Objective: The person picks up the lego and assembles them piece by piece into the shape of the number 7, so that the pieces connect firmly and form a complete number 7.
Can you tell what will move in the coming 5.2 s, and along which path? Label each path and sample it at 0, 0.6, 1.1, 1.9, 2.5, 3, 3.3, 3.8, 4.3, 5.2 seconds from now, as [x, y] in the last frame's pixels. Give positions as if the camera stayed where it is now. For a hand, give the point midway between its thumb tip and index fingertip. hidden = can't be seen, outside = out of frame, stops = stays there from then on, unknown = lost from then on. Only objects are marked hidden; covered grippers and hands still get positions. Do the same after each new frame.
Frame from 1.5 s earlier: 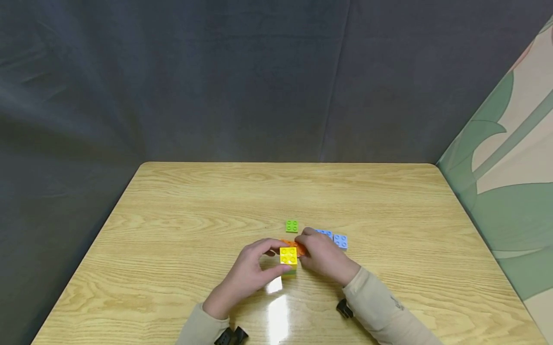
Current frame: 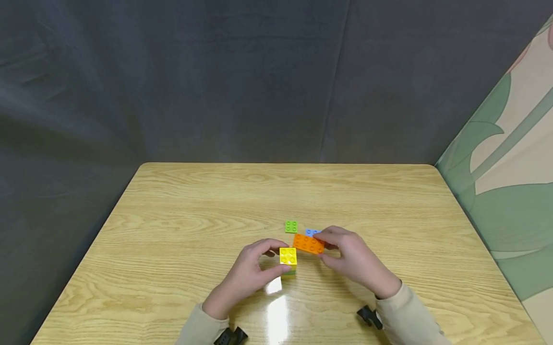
orange 2x4 lego brick: [308, 243] [315, 244] [311, 248] [296, 255] [291, 255] [286, 255] [283, 255] stops
right hand: [322, 247] [327, 247] [326, 250] [310, 256] [304, 256] [299, 256] [297, 256] stops

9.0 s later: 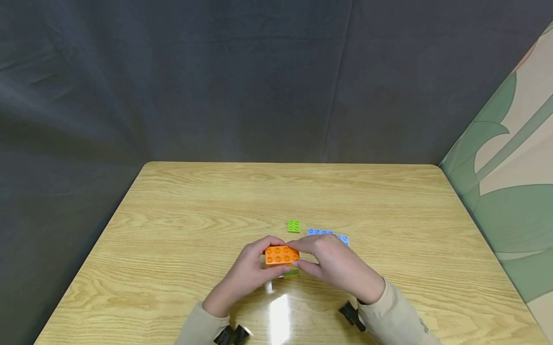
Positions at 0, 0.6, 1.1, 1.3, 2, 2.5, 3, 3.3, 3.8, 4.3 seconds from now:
left hand: [296, 260] [296, 260] [296, 260] [296, 260] [296, 259] [296, 259] [295, 260] [290, 260] [280, 250] [283, 241]

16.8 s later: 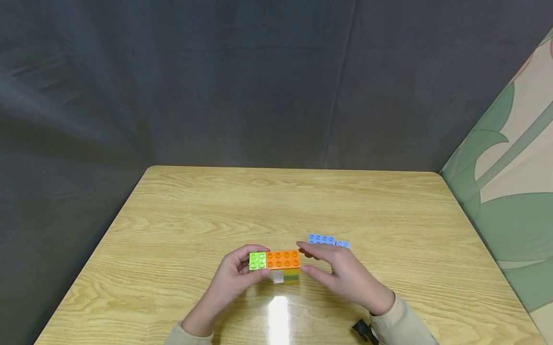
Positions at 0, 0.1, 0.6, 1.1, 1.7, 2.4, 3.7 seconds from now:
right hand: [305, 256] [308, 256] [322, 253] [336, 246] [339, 239] [334, 240] [334, 242]

